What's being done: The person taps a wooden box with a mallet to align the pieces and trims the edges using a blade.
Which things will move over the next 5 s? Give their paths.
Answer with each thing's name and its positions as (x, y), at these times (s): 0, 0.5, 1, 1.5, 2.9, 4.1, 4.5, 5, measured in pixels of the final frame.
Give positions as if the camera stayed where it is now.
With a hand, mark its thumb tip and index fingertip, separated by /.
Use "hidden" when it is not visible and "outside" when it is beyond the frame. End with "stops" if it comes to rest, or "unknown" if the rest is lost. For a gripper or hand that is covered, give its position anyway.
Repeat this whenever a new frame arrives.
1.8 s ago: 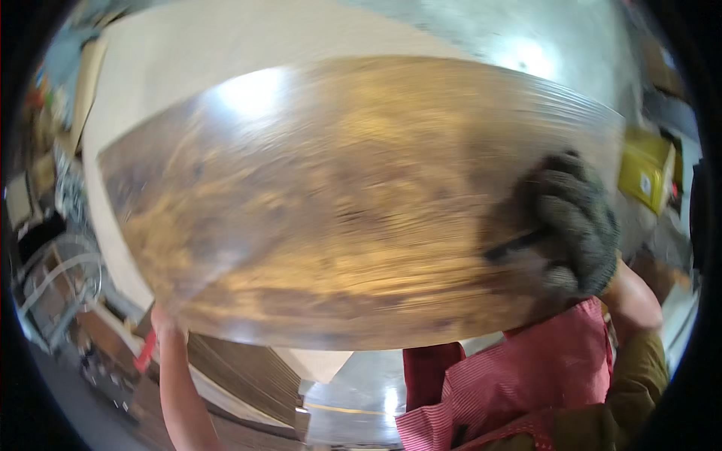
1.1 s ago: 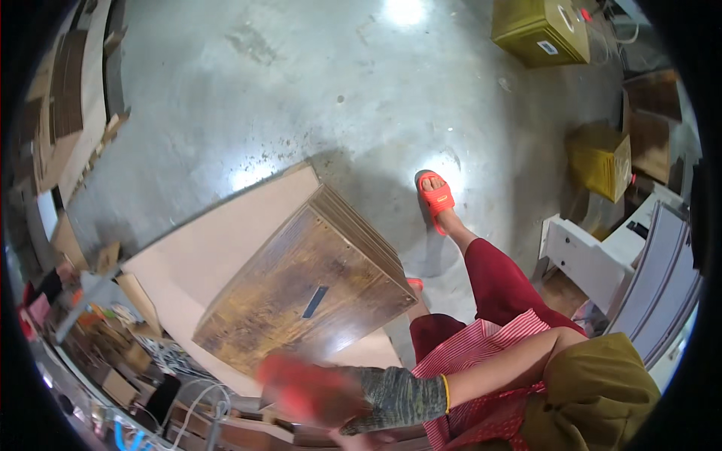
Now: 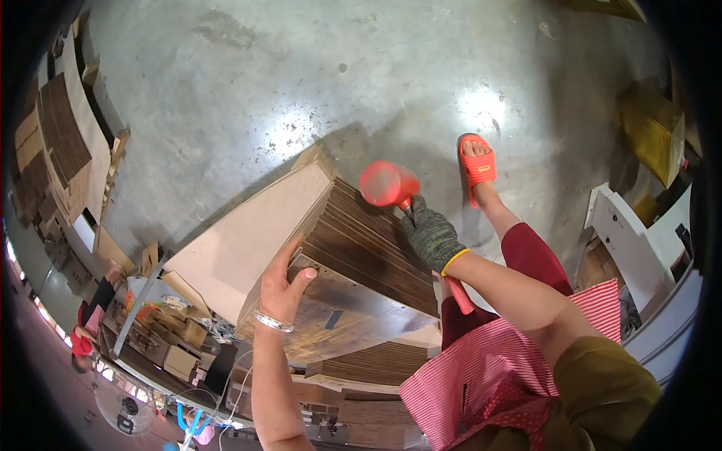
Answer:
red rubber mallet: (397, 194) (381, 199) (394, 197) (389, 174) (321, 153) (394, 185) (386, 187) (393, 191)
left hand: (316, 270)/(299, 241) (317, 267)/(298, 240) (280, 279)/(282, 261) (283, 276)/(284, 261) (285, 278)/(286, 262) (289, 276)/(286, 260) (287, 275)/(285, 259) (282, 275)/(284, 259)
right hand: (407, 220)/(416, 208) (400, 220)/(405, 206) (409, 212)/(416, 199) (403, 203)/(404, 185) (344, 146)/(337, 139) (402, 221)/(406, 206) (397, 227)/(404, 204) (402, 230)/(413, 211)

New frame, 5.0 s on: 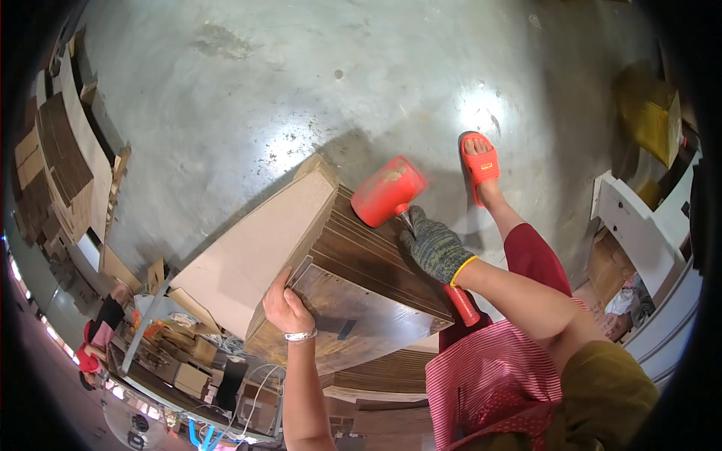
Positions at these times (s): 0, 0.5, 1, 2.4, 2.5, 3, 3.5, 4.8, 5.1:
red rubber mallet: (394, 197) (390, 202) (338, 173) (286, 200) (298, 195) (442, 206) (483, 302) (459, 291) (458, 283)
left hand: (287, 288)/(288, 272) (285, 293)/(287, 275) (289, 290)/(289, 270) (296, 284)/(297, 269) (295, 287)/(295, 272) (284, 289)/(290, 276) (297, 213)/(307, 207) (315, 192)/(314, 194) (321, 186)/(323, 197)
right hand: (405, 236)/(415, 216) (410, 242)/(416, 216) (384, 201)/(359, 170) (317, 200)/(324, 181) (327, 204)/(338, 189) (451, 245)/(451, 240) (481, 315)/(486, 320) (454, 304)/(458, 305) (453, 293)/(454, 299)

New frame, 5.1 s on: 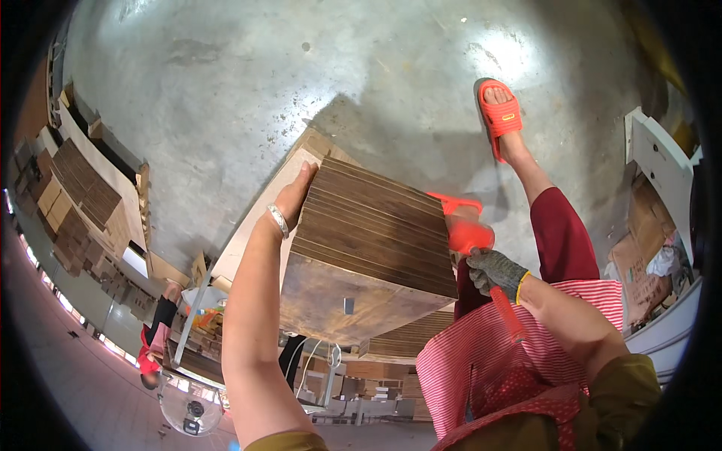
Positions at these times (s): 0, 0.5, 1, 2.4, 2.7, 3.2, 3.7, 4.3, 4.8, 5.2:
red rubber mallet: (474, 242) (475, 236) (473, 231) (469, 217) (480, 189) (398, 176) (375, 161) (362, 157) (359, 151) (355, 150)
left hand: (305, 160)/(319, 169) (316, 166)/(323, 181) (316, 168)/(321, 181) (308, 155)/(320, 171) (306, 154)/(321, 168) (305, 158)/(320, 170) (306, 157)/(326, 171) (308, 161)/(326, 173) (310, 161)/(328, 182) (311, 162)/(324, 173)
right hand: (469, 254)/(471, 261) (470, 256)/(477, 256) (466, 244)/(469, 252) (461, 232)/(464, 238) (475, 225)/(478, 199) (420, 225)/(418, 192) (402, 209)/(399, 168) (392, 205)/(390, 165) (391, 197)/(386, 159) (379, 196)/(379, 160)

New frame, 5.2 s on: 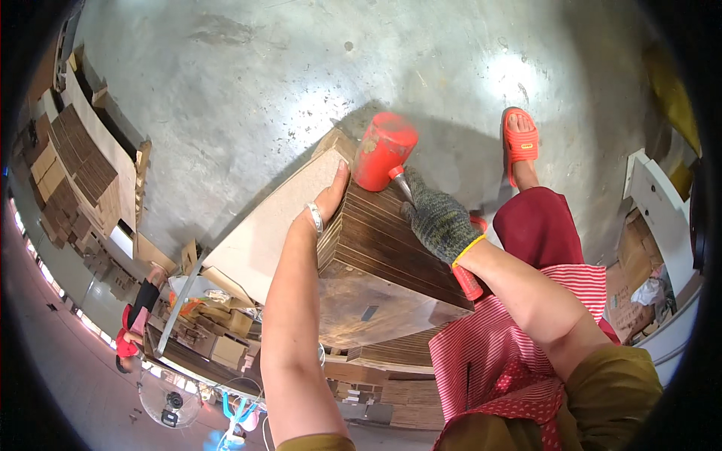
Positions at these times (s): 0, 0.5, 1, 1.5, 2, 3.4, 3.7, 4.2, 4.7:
red rubber mallet: (389, 158) (411, 156) (409, 181) (416, 182) (405, 199) (420, 191) (434, 203) (494, 234) (474, 253)
left hand: (340, 163)/(344, 175) (334, 179)/(341, 181) (341, 177)/(344, 182) (332, 188)/(334, 185) (335, 188)/(336, 182) (307, 201)/(313, 188) (336, 187)/(338, 180) (321, 176)/(332, 175) (324, 176)/(336, 180)
right hand: (408, 207)/(411, 171) (428, 209)/(434, 172) (431, 231)/(429, 191) (440, 240)/(441, 199) (433, 252)/(429, 213) (447, 250)/(445, 206) (453, 254)/(457, 213) (499, 259)/(499, 267) (467, 280)/(468, 285)

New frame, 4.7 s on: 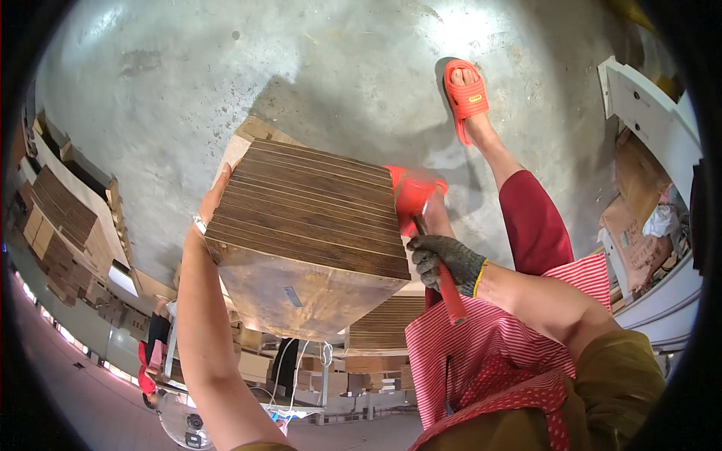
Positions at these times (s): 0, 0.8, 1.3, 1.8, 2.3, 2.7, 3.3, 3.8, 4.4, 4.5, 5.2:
red rubber mallet: (416, 210) (421, 210) (427, 173) (411, 179) (410, 184) (412, 192) (409, 178) (410, 165) (376, 145) (397, 155) (429, 207)
left hand: (224, 164)/(247, 166) (227, 161)/(245, 165) (237, 164)/(241, 167) (237, 154)/(250, 154) unknown
right hand: (415, 244)/(418, 249) (424, 256)/(421, 262) (429, 229)/(435, 234) (420, 218)/(422, 223) (413, 220)/(419, 227) (414, 229)/(417, 236) (419, 213)/(427, 220) (415, 211)/(419, 216) (406, 209)/(416, 202) (418, 216)/(422, 215) (450, 256)/(445, 261)

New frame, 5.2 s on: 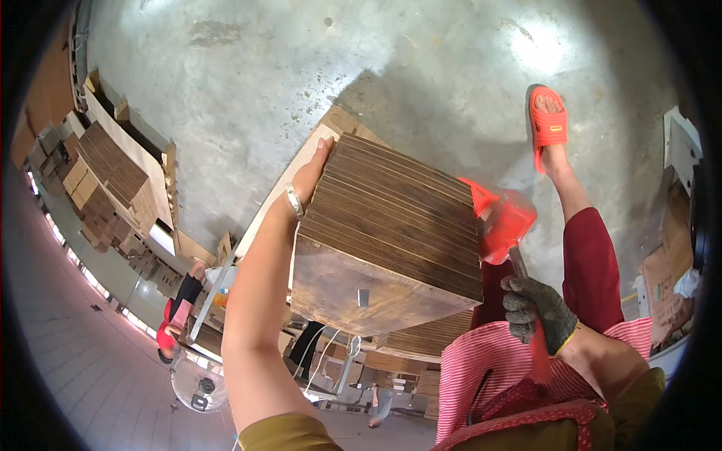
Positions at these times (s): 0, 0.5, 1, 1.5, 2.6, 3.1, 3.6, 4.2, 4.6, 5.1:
red rubber mallet: (509, 233) (498, 253) (502, 256) (517, 270) (515, 265) (547, 220) (320, 327) (332, 325) stops
left hand: (321, 139)/(333, 141) (319, 142)/(334, 148) (308, 151)/(329, 149) (296, 157)/(323, 152) (259, 180)/(277, 159) (346, 306)/(328, 297) (417, 306)/(394, 302) (432, 305)/(391, 303) (452, 316)/(457, 301) (478, 214)/(479, 200)
right hand: (517, 284)/(512, 287) (509, 304)/(503, 309) (510, 312)/(503, 319) (525, 324)/(519, 330) (525, 324)/(525, 328) (552, 290)/(558, 286) (381, 344)/(368, 331) (400, 321)/(386, 308) (427, 109)/(427, 100) (321, 168)/(314, 173)

